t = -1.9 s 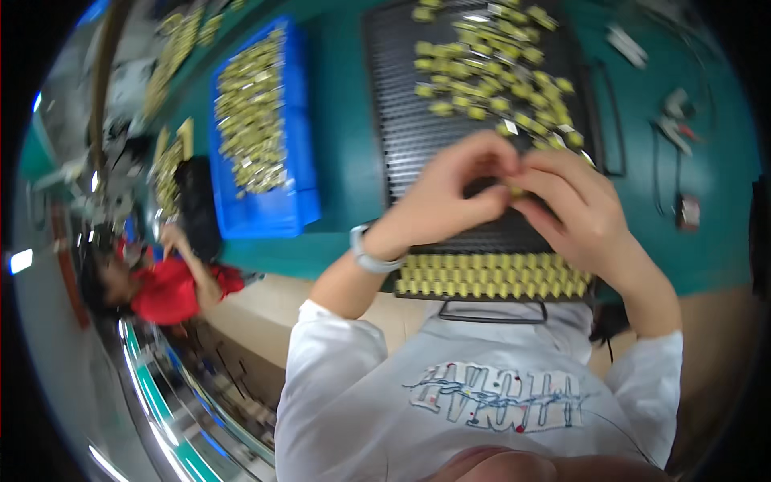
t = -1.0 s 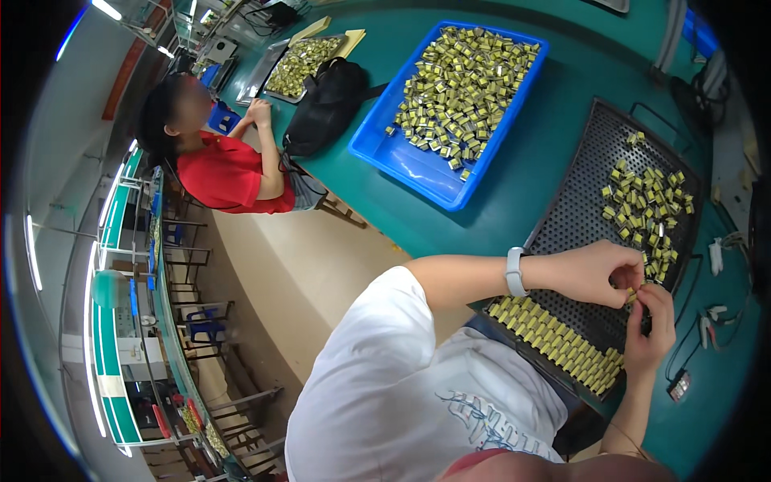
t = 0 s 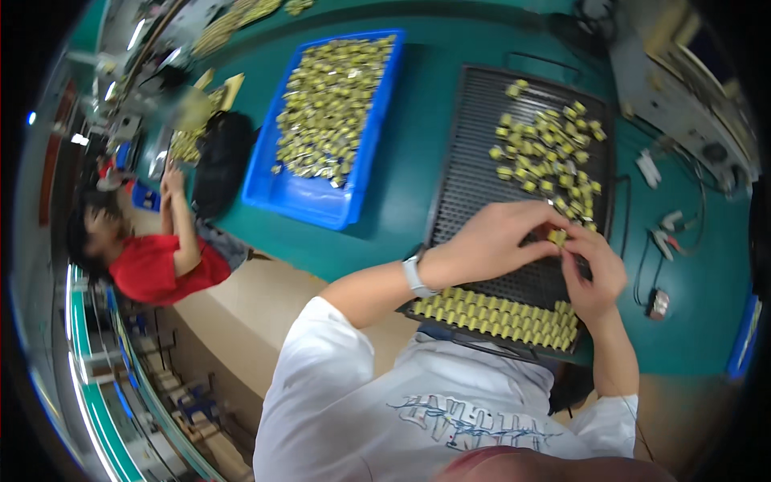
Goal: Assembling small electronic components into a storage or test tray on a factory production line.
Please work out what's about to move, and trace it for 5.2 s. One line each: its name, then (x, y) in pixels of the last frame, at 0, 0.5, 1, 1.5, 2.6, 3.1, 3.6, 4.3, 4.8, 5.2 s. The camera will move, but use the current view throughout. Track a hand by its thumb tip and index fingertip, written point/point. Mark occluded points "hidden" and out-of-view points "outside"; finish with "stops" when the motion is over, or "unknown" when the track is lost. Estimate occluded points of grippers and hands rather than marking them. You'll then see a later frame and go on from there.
small yellow transformer: (557, 237) (546, 235) (545, 237) (526, 246) (523, 246) hidden hidden hidden hidden hidden
small yellow transformer: hidden hidden (521, 221) hidden (512, 216) (539, 245) (541, 245) (539, 253) (538, 257) (535, 261)
left hand: (552, 254)/(562, 227) (541, 248)/(550, 222) (536, 250)/(545, 218) (509, 254)/(526, 233) (506, 225)/(523, 211) (532, 254)/(551, 230) (534, 250)/(546, 221) (536, 248)/(541, 231) (537, 244)/(542, 239) (535, 252)/(539, 247)
right hand: (564, 249)/(569, 243) (554, 248)/(565, 240) (551, 250)/(556, 227) (546, 263)/(547, 248) (560, 376)/(567, 369) (550, 263)/(559, 242) (542, 262)/(553, 237) (537, 269)/(550, 246) (537, 271)/(549, 253) (536, 273)/(545, 259)

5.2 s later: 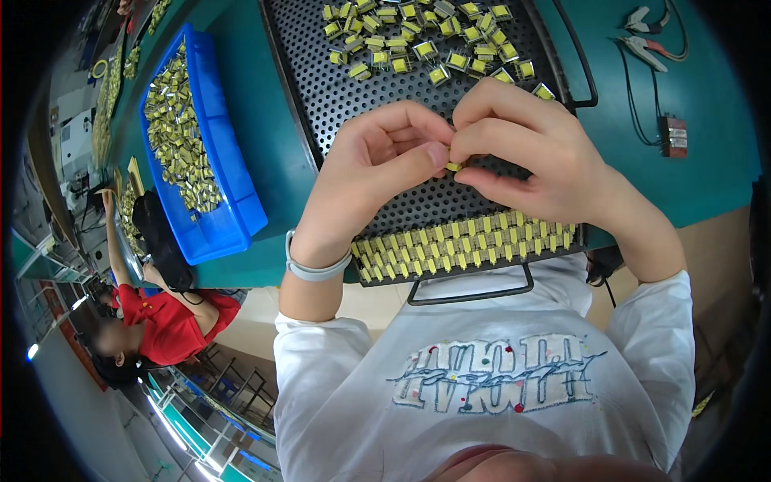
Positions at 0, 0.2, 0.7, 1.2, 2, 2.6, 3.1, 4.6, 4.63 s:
small yellow transformer: (454, 164) (453, 163) (454, 164) (453, 167) (457, 176) (454, 175) (463, 164) (450, 128) (450, 128)
right hand: (471, 174)/(465, 156) (470, 171)/(466, 156) (470, 172)/(463, 157) (470, 175)/(466, 160) (468, 185)/(473, 166) (470, 175)/(465, 163) (473, 172)/(467, 148) (475, 150)/(464, 140) (476, 150)/(464, 139)

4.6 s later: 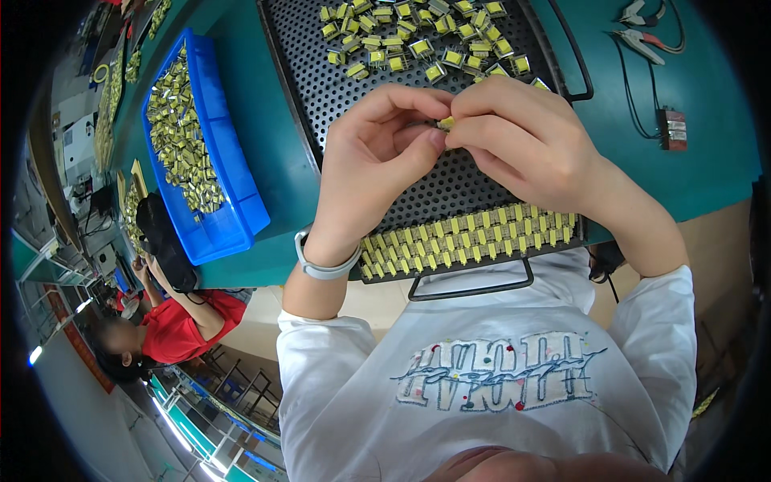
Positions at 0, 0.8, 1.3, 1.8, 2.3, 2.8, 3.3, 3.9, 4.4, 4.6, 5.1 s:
small yellow transformer: (446, 124) (444, 133) (443, 135) (441, 135) (445, 139) (452, 132) (448, 137) stops
left hand: (439, 139)/(443, 107) (440, 146)/(445, 118) (439, 148)/(444, 119) (439, 149)/(443, 119) (442, 145)/(447, 120) (449, 133)/(457, 110) (444, 119)/(460, 101) (454, 153)/(448, 112) (451, 156)/(441, 116) (447, 153)/(437, 111) (445, 153)/(441, 108)
right hand: (472, 146)/(459, 135) (472, 160)/(464, 140) (474, 162)/(465, 143) (475, 159)/(466, 142) (478, 156)/(468, 144) (480, 145)/(463, 136) (478, 133)/(462, 120) (473, 141)/(470, 125) (469, 145)/(476, 133) (473, 137)/(476, 126) (472, 139)/(475, 134)

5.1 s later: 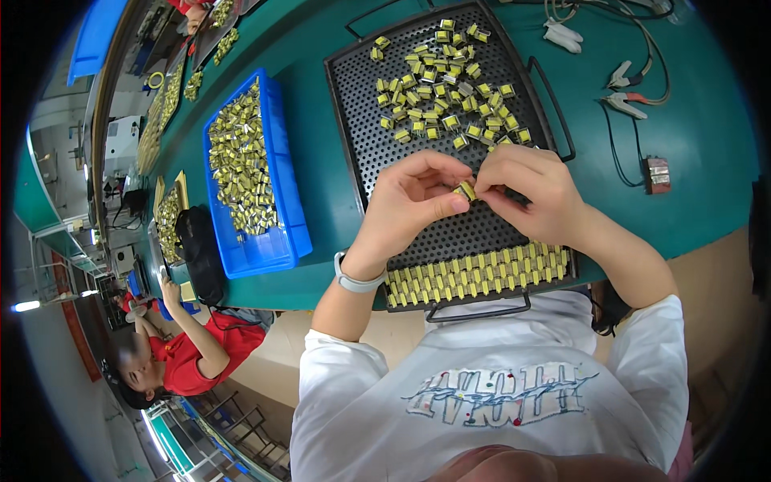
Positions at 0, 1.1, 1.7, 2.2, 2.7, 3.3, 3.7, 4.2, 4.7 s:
small yellow transformer: hidden (465, 194) (488, 221) hidden hidden (510, 240) stops
small yellow transformer: (465, 192) (450, 192) (477, 224) (497, 242) stops
pile of loose yellow transformers: (443, 89) (443, 89) (443, 89) (443, 89) (443, 89) (438, 86) (421, 86) (446, 84) (453, 92)
left hand: (464, 203)/(463, 169) (439, 192)/(447, 180) (472, 220)/(473, 211) (484, 242)/(489, 230) (485, 237)/(489, 227) (423, 158)/(412, 126) (426, 153)/(410, 119) (453, 138)/(406, 84) (459, 133)/(418, 86)
right hand: (484, 194)/(486, 189) (476, 200)/(475, 187) (497, 217)/(500, 209) (516, 241)/(519, 230) (508, 230)/(512, 221) (467, 151)/(460, 94) (445, 152)/(426, 114) (422, 31)/(441, 11) (397, 53)/(398, 41)

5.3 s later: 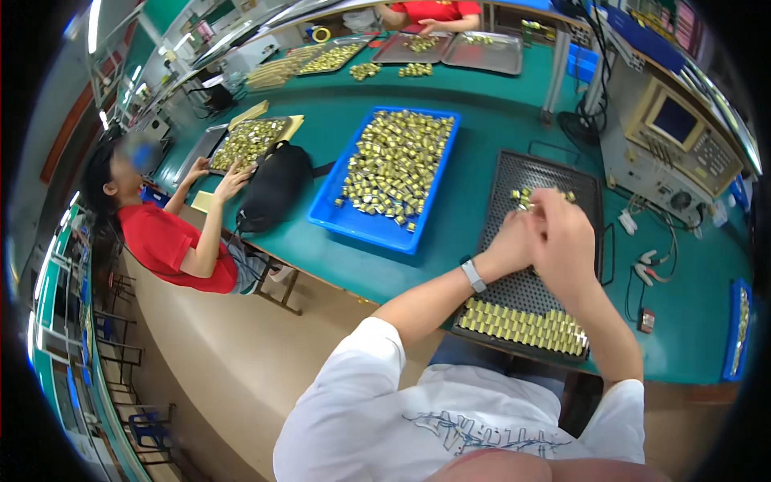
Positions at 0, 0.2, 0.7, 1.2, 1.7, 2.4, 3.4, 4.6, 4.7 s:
left hand: (551, 246)/(550, 236) (540, 240)/(539, 239) (536, 241)/(537, 238) (540, 239)/(540, 237) (538, 238)/(539, 234) (532, 275)/(544, 263) (547, 266)/(549, 260) (542, 272)/(545, 267) (541, 271)/(545, 267)
right hand: (529, 220)/(535, 204) (516, 304)/(546, 284) (597, 378)/(625, 362) (626, 465)/(637, 465) unknown

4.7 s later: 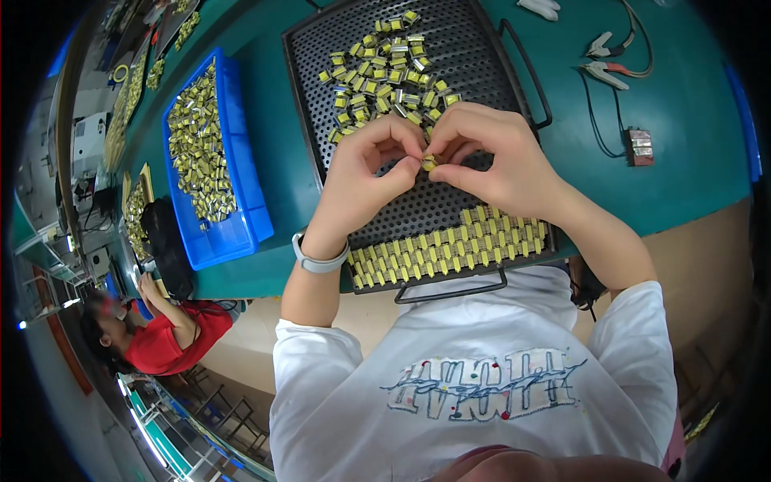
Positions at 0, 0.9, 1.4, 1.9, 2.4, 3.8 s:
small yellow transformer: (429, 163) (432, 167) (432, 157) (430, 163) (430, 167) (446, 161)
left hand: (416, 165)/(417, 156) (422, 164)/(422, 144) (419, 153)/(418, 142) (419, 156)/(412, 144) (418, 164)/(412, 152) (396, 161)/(396, 142)

